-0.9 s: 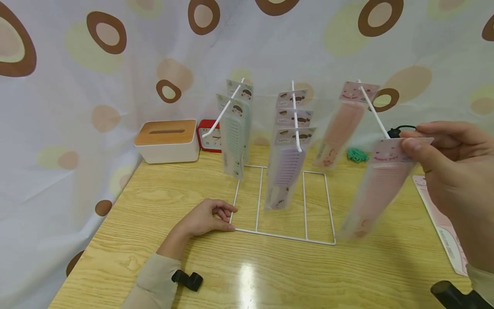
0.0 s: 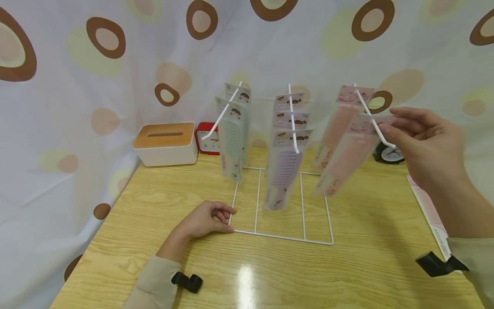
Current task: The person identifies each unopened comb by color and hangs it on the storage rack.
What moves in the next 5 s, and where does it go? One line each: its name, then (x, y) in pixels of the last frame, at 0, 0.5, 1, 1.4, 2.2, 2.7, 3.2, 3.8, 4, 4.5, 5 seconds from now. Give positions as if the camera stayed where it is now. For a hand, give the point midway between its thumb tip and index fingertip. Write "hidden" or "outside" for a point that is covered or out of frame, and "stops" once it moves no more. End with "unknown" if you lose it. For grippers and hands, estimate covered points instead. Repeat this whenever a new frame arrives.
pink comb in clear packaging: (351, 154) (344, 145) stops
pink comb in clear packaging: (433, 220) (433, 220) (433, 220) (433, 220) (433, 220) (441, 225) (432, 216) (405, 201) (409, 189) hidden hidden
right hand: (386, 120) (379, 111) (390, 124) (391, 156) (413, 191) (417, 192) (410, 187) (415, 171) (423, 168) (401, 174) (394, 175)

